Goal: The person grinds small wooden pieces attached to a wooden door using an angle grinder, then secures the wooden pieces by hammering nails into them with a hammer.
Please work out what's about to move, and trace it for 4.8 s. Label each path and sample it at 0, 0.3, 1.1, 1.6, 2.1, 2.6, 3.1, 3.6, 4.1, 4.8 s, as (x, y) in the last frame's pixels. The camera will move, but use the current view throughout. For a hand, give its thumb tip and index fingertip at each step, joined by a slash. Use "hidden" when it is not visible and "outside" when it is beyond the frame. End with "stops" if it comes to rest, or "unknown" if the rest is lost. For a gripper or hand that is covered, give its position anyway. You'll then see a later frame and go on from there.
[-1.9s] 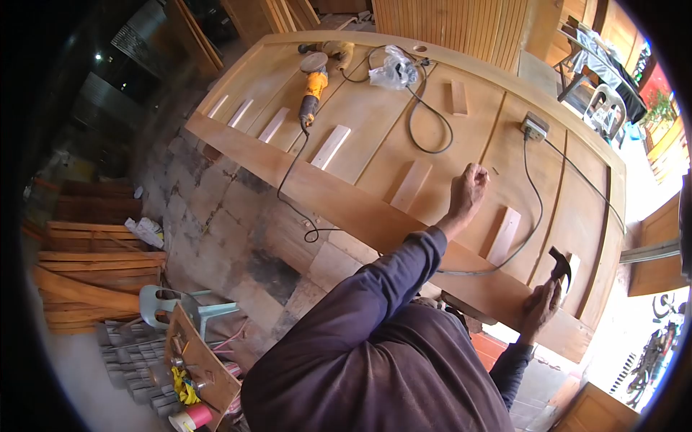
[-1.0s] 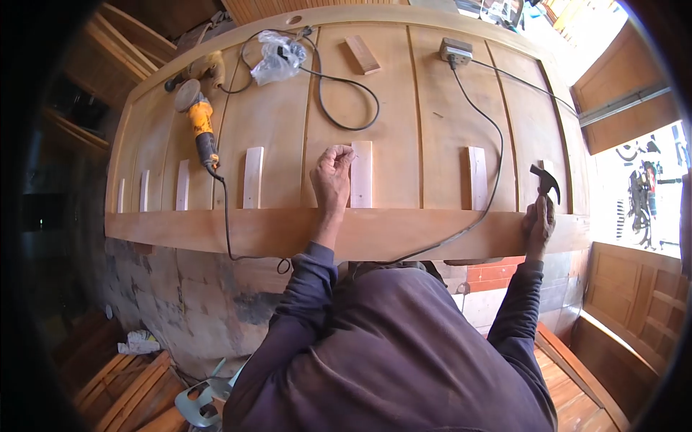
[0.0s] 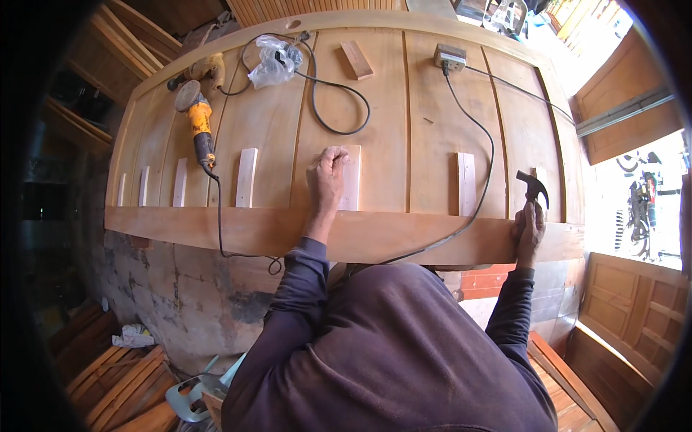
claw hammer: (532, 192) (532, 193) (373, 153) (364, 150) (378, 146) (391, 140) (367, 164) (360, 154) (360, 165) (529, 208)
left hand: (344, 156)/(342, 153) (345, 157)/(342, 154) (346, 158)/(341, 156) (349, 160)/(344, 156) (339, 171)/(329, 154) (345, 195)/(331, 176) (345, 195)/(332, 176) (343, 194)/(318, 174) (343, 194)/(319, 173) (350, 187)/(336, 164)
right hand: (530, 204)/(526, 198) (530, 204)/(526, 198) (375, 174)/(383, 159) (368, 173)/(371, 160) (375, 173)/(376, 153) (378, 167)/(383, 147) (375, 177)/(375, 163) (362, 175)/(366, 159) (363, 179)/(368, 167) (520, 218)/(518, 211)

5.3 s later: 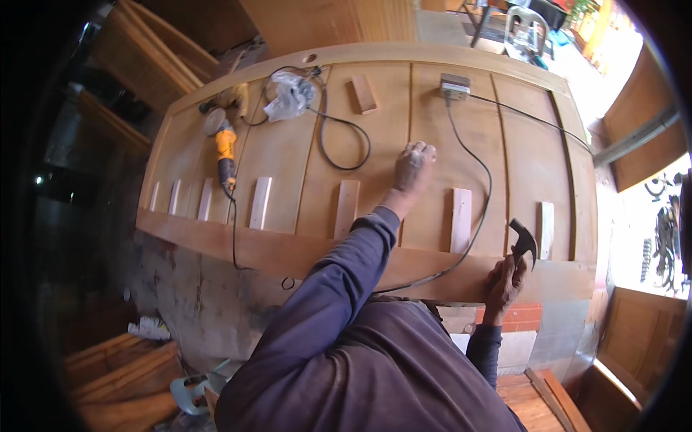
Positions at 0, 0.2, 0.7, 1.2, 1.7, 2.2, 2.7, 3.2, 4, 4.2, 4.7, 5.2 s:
claw hammer: (522, 245) (523, 245) (518, 245) (335, 222) (317, 222) (321, 222) (315, 224) (315, 228) (339, 224) (329, 221) stops
small metal nail: hidden hidden hidden hidden hidden hidden hidden (237, 217) (251, 190) (252, 182) stops
left hand: (433, 158)/(432, 156) (424, 170)/(423, 170) (257, 231)/(263, 231) (217, 224)/(216, 230) (168, 196)/(168, 200) (163, 174)/(161, 179) (203, 218)/(208, 213) (237, 219)/(238, 217) (250, 191)/(250, 190) (247, 184)/(250, 184) (257, 185)/(255, 184) (256, 187)/(253, 184)
right hand: (512, 258)/(512, 248) (512, 258)/(513, 249) (507, 259)/(509, 249) (331, 237)/(334, 232) (312, 237)/(318, 236) (317, 239)/(321, 234) (306, 240)/(316, 230) (304, 245)/(321, 233) (329, 239)/(340, 232) (320, 237)/(330, 229) stops

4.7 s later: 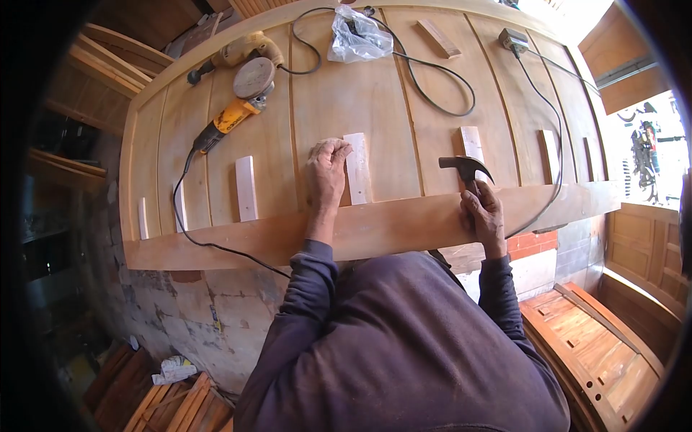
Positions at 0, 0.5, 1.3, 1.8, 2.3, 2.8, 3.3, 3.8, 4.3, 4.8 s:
claw hammer: (467, 172) (467, 171) (413, 162) (374, 143) (376, 145) (375, 147) (386, 138) (375, 155) (367, 141) (405, 148)
left hand: (348, 146)/(342, 145) (351, 147)/(344, 145) (353, 151)/(345, 148) (352, 152)/(346, 149) (351, 154)/(347, 149) (348, 194)/(340, 187) (350, 195)/(339, 184) (347, 195)/(337, 182) (348, 197)/(335, 180) (342, 196)/(329, 180)
right hand: (465, 193)/(464, 182) (465, 193)/(463, 182) (412, 184)/(420, 162) (376, 170)/(382, 150) (379, 168)/(384, 156) (380, 169)/(383, 154) (381, 164)/(383, 148) (374, 176)/(370, 160) (371, 164)/(374, 149) (407, 169)/(409, 161)

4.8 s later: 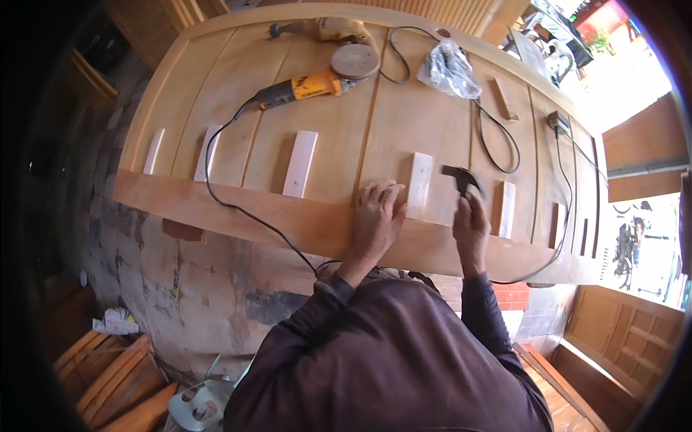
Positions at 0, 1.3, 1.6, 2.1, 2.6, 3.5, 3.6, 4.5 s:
claw hammer: (465, 184) (487, 209) (486, 209) (481, 208) (487, 209) (480, 220) (480, 219) (468, 213)
small metal nail: hidden hidden hidden (456, 79) (394, 173) (295, 140) (299, 143) (300, 145)
left hand: (405, 206)/(401, 186) (443, 70)/(439, 61) (445, 63)/(442, 60) (455, 85)/(448, 84) (387, 169)/(385, 161) (296, 143)/(297, 140) (300, 145)/(300, 144) (303, 147)/(298, 146)
right hand: (462, 202)/(462, 195) (480, 223)/(480, 213) (480, 225)/(482, 213) (474, 225)/(475, 213) (476, 224)/(481, 214) (468, 232)/(469, 224) (468, 231)/(469, 224) (456, 227)/(460, 221)

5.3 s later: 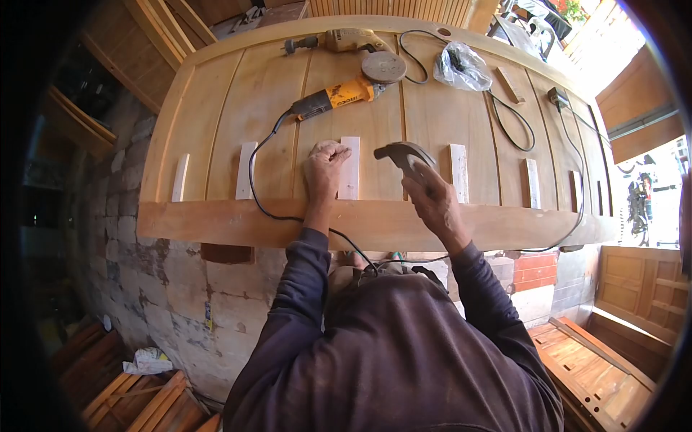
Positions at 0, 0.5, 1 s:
claw hammer: (408, 160) (367, 141) (373, 126)
right hand: (406, 185)/(413, 167) (371, 163)/(375, 150) (372, 154)/(377, 139)

